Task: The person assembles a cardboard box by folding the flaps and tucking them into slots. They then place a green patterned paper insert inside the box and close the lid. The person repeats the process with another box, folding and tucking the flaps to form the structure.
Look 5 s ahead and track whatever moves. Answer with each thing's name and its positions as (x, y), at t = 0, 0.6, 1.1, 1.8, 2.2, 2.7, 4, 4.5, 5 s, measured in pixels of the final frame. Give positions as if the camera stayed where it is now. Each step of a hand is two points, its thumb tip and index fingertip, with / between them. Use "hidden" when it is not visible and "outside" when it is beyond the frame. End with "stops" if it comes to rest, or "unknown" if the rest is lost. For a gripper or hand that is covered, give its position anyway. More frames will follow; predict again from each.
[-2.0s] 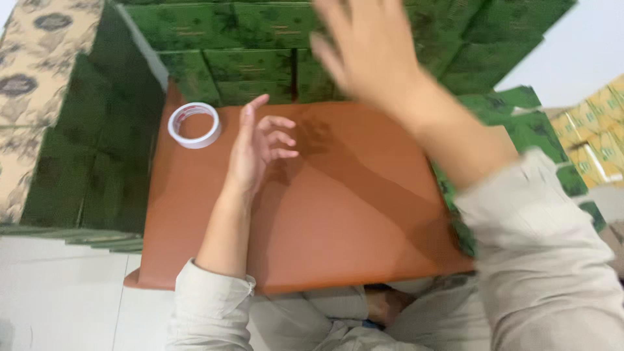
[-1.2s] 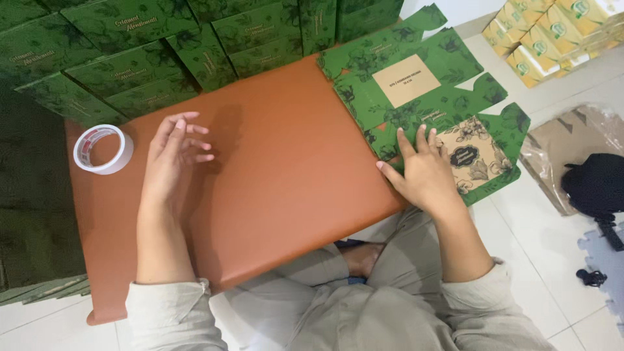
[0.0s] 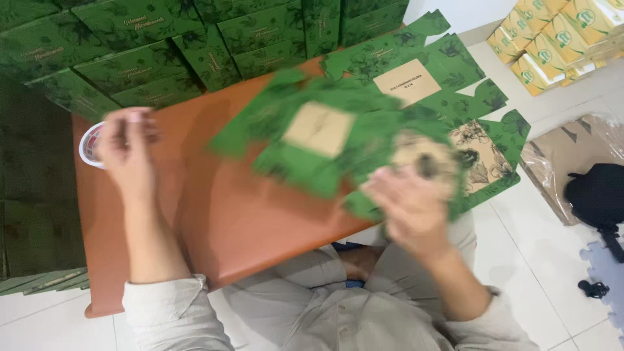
green floral cardboard box blank: (341, 144) (243, 195) (238, 198) (253, 160) (260, 141) (124, 128) (251, 158) (249, 158) (255, 150)
left hand: (134, 114)/(144, 117) (253, 164)/(257, 140) (283, 183)/(272, 142) (259, 163)/(237, 116) (283, 262)/(260, 162) (118, 195)/(141, 201) (273, 255)/(262, 234) (257, 226)/(260, 214) (279, 245)/(280, 225)
right hand: (399, 206)/(369, 189) (281, 242)/(265, 216) (309, 194)/(304, 149) (315, 103)/(309, 107) (315, 78)/(304, 63) (356, 28)/(310, 15) (305, 216)/(296, 211) (316, 201)/(301, 184) (284, 255)/(281, 220)

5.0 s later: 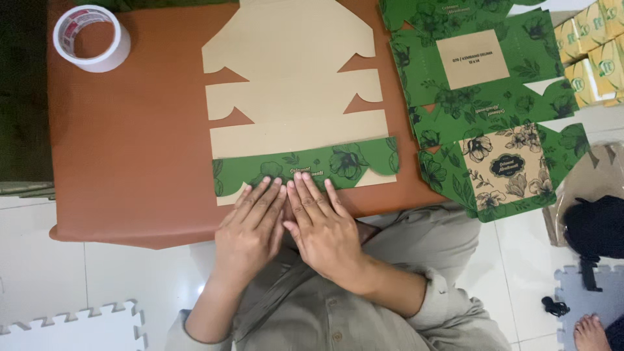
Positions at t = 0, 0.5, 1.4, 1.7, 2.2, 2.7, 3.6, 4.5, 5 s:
green floral cardboard box blank: (297, 105) (297, 107) (300, 131) (300, 141) (296, 115) (298, 111) (294, 101) stops
left hand: (281, 212)/(287, 192) (281, 211)/(288, 191) (255, 224)/(289, 180) (219, 233)/(248, 211) (225, 141)/(223, 132) (243, 148)/(230, 87) (275, 112)/(281, 74) (271, 107)/(276, 83) (264, 89)/(280, 84)
right hand: (284, 224)/(288, 185) (361, 206)/(363, 176) (340, 232)/(322, 179) (374, 210)/(342, 197) (345, 106)/(328, 94) (334, 109)/(331, 83) (288, 179)/(307, 134) (357, 159)/(361, 135) (215, 192)/(215, 160)

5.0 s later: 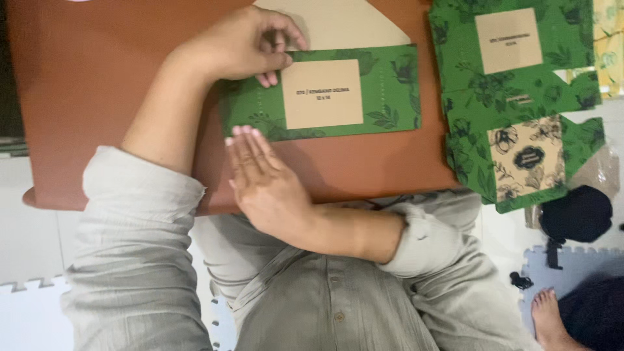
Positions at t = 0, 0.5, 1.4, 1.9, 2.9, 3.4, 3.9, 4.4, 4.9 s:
green floral cardboard box blank: (322, 76) (323, 75) (321, 66) (273, 62) (343, 74) (308, 93) (298, 71) (292, 71) (291, 69)
left hand: (286, 58)/(305, 53) (299, 109)/(301, 50) (301, 91)/(348, 47) (185, 45)/(220, 82) (294, 125)/(304, 69) (260, 155)/(275, 80) (232, 128)/(215, 117) (240, 120)/(217, 89) (235, 113)/(220, 79)
right hand: (229, 180)/(229, 142) (381, 147)/(385, 116) outside outside (493, 12)/(428, 6) (391, 140)/(375, 143) (351, 71)/(342, 70) (347, 88)/(351, 44) (311, 166)/(311, 122)

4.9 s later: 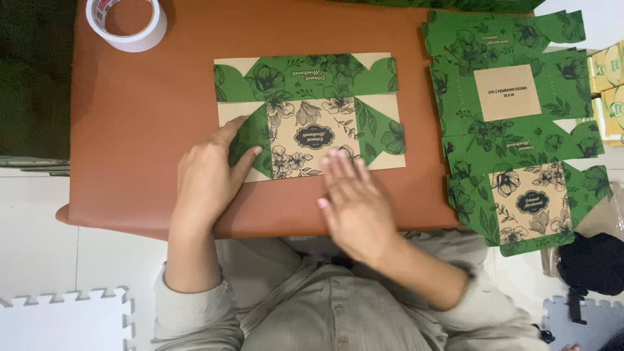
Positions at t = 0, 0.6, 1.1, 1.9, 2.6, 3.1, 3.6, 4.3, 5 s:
green floral cardboard box blank: (308, 117) (310, 119) (318, 107) (266, 173) (293, 122) (297, 119) (303, 121) (290, 121) (244, 144)
left hand: (256, 153)/(246, 123) (243, 148)/(244, 121) (228, 154)/(242, 157) (227, 249)/(237, 261) (183, 190)/(211, 147) (336, 230)/(342, 163) (333, 229)/(347, 178) (346, 248)/(347, 185) (343, 191)/(339, 182)
right hand: (320, 203)/(323, 163) (339, 194)/(336, 164) (398, 155)/(390, 149) (351, 178)/(352, 133) (408, 193)/(399, 162) (377, 232)/(388, 176) (393, 228)/(394, 201) (402, 203)/(385, 182) (372, 172)/(383, 165)

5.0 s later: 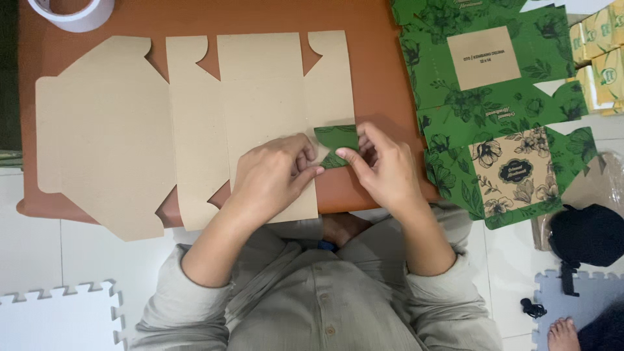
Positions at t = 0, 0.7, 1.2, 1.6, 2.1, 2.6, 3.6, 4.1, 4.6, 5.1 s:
left hand: (314, 173)/(308, 164) (309, 167)/(309, 158) (309, 169)/(312, 161) (279, 241)/(285, 164) (231, 183)/(235, 179) (234, 172)/(219, 148) (216, 159)/(236, 148) (186, 229)/(186, 180) (177, 179)/(173, 184) (185, 172)/(169, 170)
right hand: (343, 151)/(354, 142) (320, 186)/(321, 167) (351, 174)/(351, 165) (320, 210)/(321, 161) (309, 179)/(304, 176) (304, 160)/(316, 150) (246, 190)/(234, 178) (227, 167)/(215, 114) (214, 192)/(235, 188) (229, 175)/(212, 178)

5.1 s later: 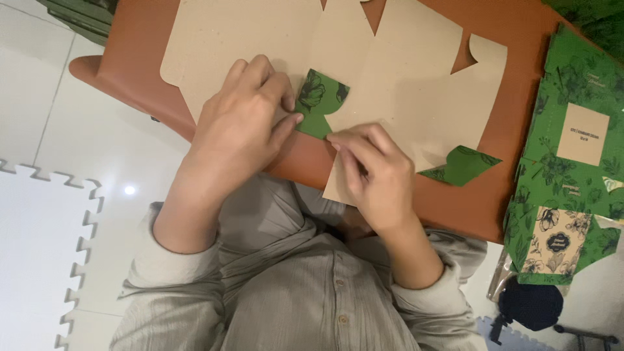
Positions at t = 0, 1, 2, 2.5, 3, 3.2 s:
green floral cardboard box blank: (336, 83) (350, 87) (342, 81) (341, 78) (342, 81) (358, 77)
left hand: (293, 118)/(281, 108) (212, 142)/(225, 107) (215, 84)/(184, 60) (184, 54)/(185, 58) (163, 43)/(185, 50) (156, 15)/(181, 21)
right hand: (348, 144)/(330, 140) (263, 176)/(261, 117) (300, 135)/(270, 121) (274, 135)/(239, 111) (222, 117)/(183, 89) (205, 102)/(172, 64)

